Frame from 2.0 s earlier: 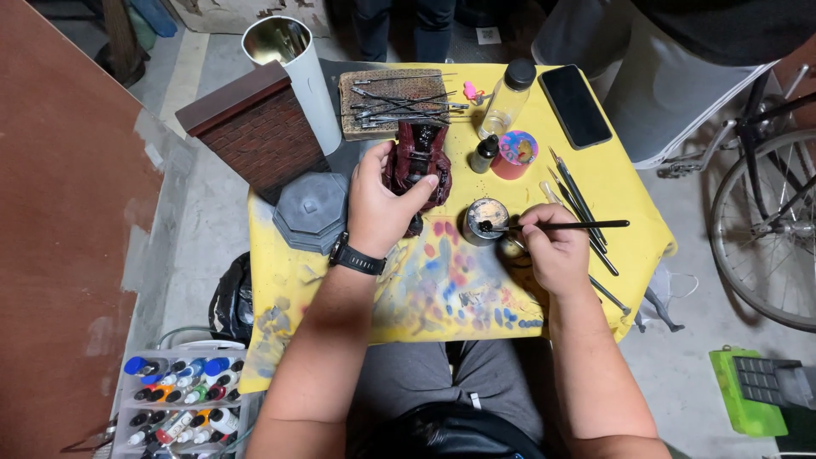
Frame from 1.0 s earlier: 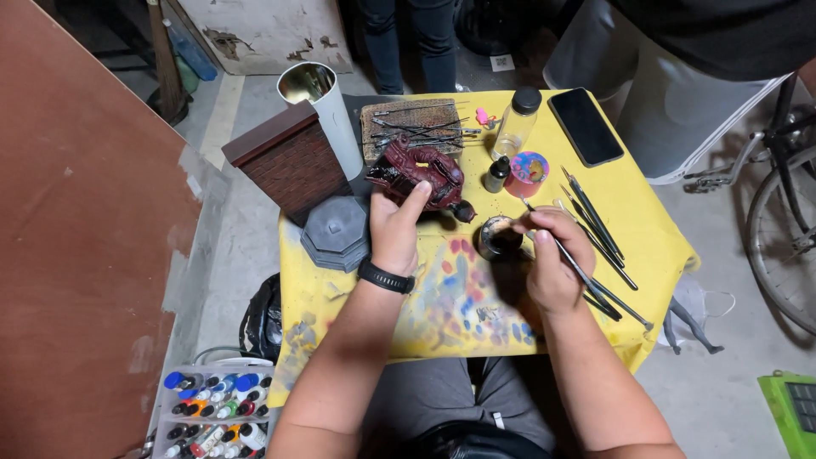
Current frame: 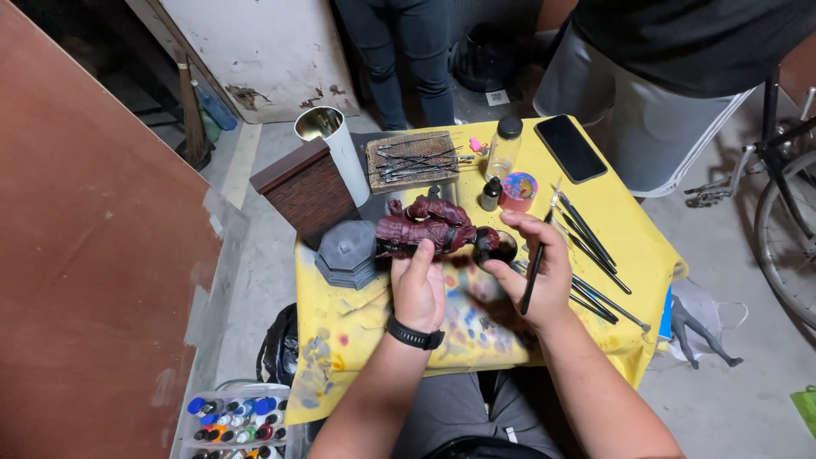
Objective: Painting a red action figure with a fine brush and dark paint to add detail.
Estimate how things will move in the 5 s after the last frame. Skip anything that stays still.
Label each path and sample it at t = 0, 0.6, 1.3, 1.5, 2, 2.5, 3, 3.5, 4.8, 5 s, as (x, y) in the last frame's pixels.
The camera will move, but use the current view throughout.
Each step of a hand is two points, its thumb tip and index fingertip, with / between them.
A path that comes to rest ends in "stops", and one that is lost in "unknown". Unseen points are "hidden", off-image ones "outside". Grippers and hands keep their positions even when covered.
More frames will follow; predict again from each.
dark red action figure: (431, 229) (449, 241) (469, 269) (457, 272) (453, 274) (453, 267) (426, 251) (435, 250) (445, 265) (445, 265)
fine black-handled paintbrush: (538, 255) (516, 239) (532, 253) (516, 246) (501, 239) (495, 229) (600, 221) (539, 261) (512, 260) (506, 260)
left hand: (424, 226)/(417, 215) (456, 249)/(433, 226) (395, 276)/(447, 268) (403, 282)/(441, 268) (418, 299)/(434, 261) (424, 294)/(438, 260) (394, 276)/(429, 251) (415, 278)/(441, 253) (439, 297)/(437, 264) (440, 294)/(436, 261)
right hand: (486, 261)/(525, 225) (467, 268)/(498, 216) (494, 290)/(499, 226) (487, 290)/(481, 226) (486, 290)/(472, 231) (478, 280)/(463, 225) (574, 196)/(545, 178) (507, 252)/(515, 244) (475, 254)/(472, 251) (470, 254)/(467, 252)

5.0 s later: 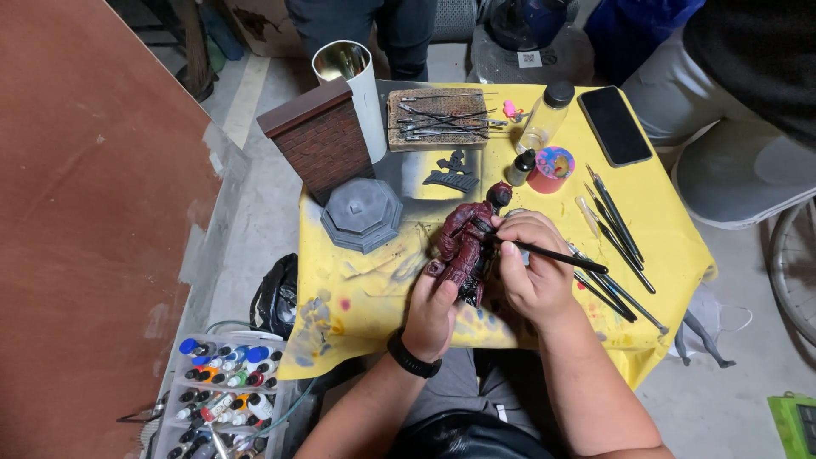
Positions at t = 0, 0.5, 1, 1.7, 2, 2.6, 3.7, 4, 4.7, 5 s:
fine black-handled paintbrush: (544, 251) (539, 250) (540, 250) (544, 248) (562, 246) (599, 240) (562, 240) (548, 244) (540, 249) (548, 249)
right hand: (504, 239)/(500, 236) (500, 238)/(496, 233) (501, 237)/(497, 232) (505, 234)/(501, 229) (531, 231)/(524, 227) (575, 236)/(567, 234) (521, 231)/(520, 228) (502, 230)/(502, 229) stops

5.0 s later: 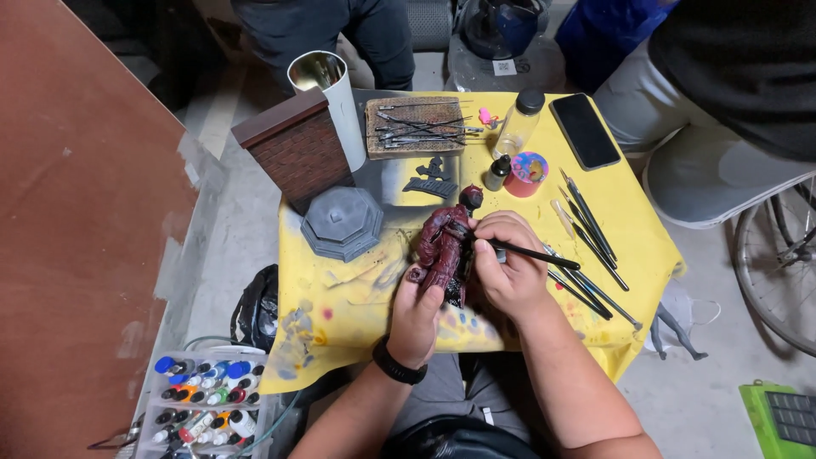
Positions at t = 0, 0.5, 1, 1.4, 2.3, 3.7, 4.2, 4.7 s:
fine black-handled paintbrush: (523, 250) (514, 249) (515, 249) (517, 251) (518, 250) (559, 247) (571, 253) (576, 254)
right hand: (477, 237)/(478, 233) (471, 238)/(471, 233) (472, 236)/(472, 232) (474, 236)/(475, 232) (473, 237)/(476, 235) (515, 232)/(513, 227) (541, 245)/(541, 243) (546, 246)/(545, 245)

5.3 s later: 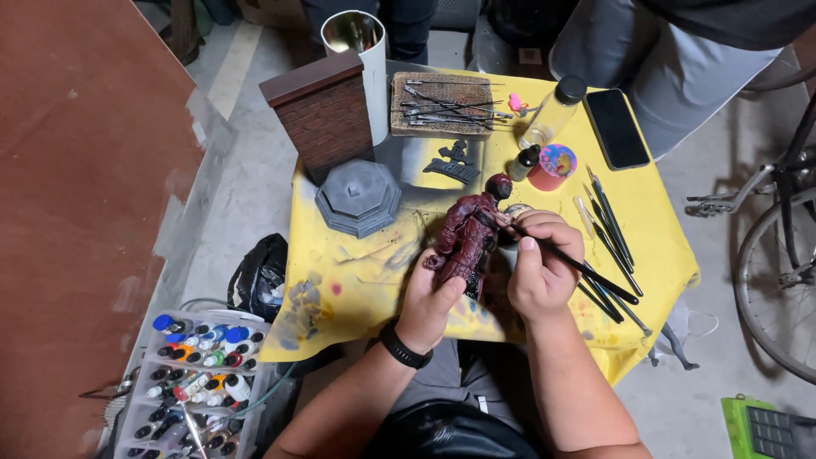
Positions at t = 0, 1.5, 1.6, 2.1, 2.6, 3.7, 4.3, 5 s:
fine black-handled paintbrush: (567, 260) (559, 258) stops
right hand: (531, 234)/(532, 234) (517, 232)/(520, 232) (514, 233)/(517, 233) (511, 235)/(514, 235) (514, 232)/(517, 232) (510, 234)/(512, 234) (503, 235)/(506, 235) (513, 233)/(516, 233)

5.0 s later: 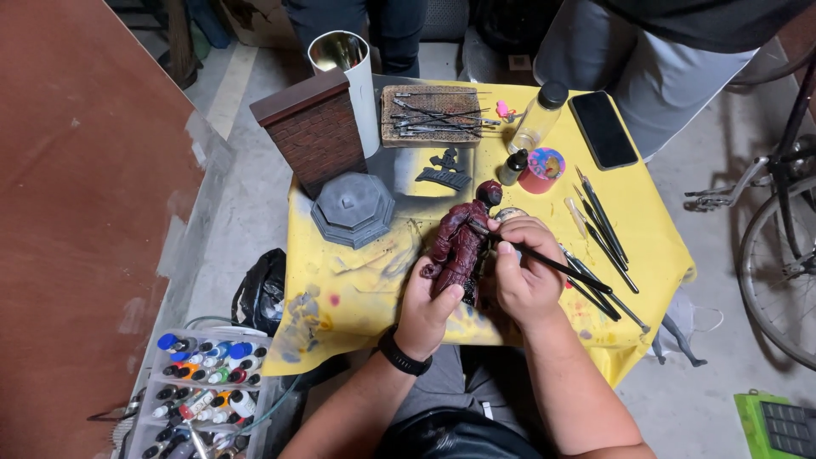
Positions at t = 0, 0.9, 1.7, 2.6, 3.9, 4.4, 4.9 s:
fine black-handled paintbrush: (544, 260) (579, 247) (579, 272) (570, 271) stops
left hand: (464, 282)/(455, 253) (461, 282)/(457, 252) (468, 304)/(452, 252) stops
right hand: (502, 238)/(505, 237) (550, 241)/(549, 238) (534, 250)/(537, 248) (526, 249)/(529, 248) stops

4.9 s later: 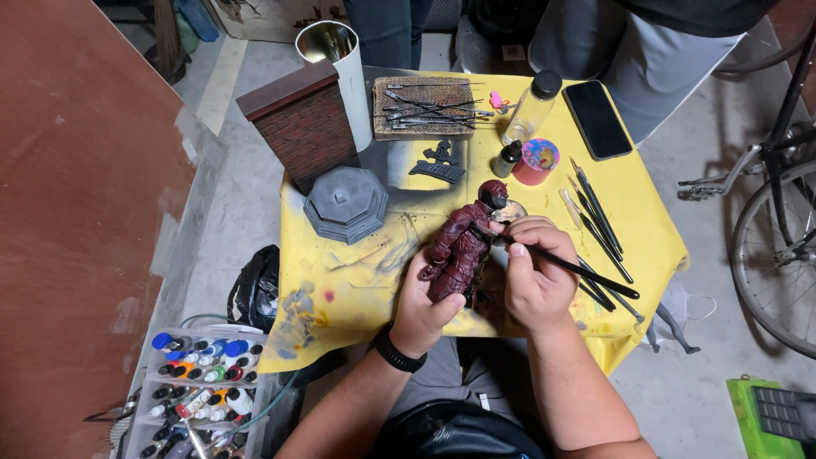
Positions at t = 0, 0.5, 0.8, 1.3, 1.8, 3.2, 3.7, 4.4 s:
dark red action figure: (463, 244) (462, 244) (461, 243) (460, 242) (460, 243) (462, 245) (474, 249) (486, 261)
left hand: (467, 295)/(448, 243) (467, 295)/(447, 242) (466, 294)/(447, 241) (464, 293)/(448, 243) (462, 292)/(445, 240) (410, 279)/(476, 255) (416, 289)/(490, 261) (451, 337)/(492, 270)
right hand: (518, 241)/(519, 241) (523, 236)/(523, 236) (514, 241)/(515, 243) (507, 245)/(509, 247) (515, 247)/(515, 247) (535, 254)/(554, 231) (517, 250)/(536, 225) (523, 250)/(543, 224)

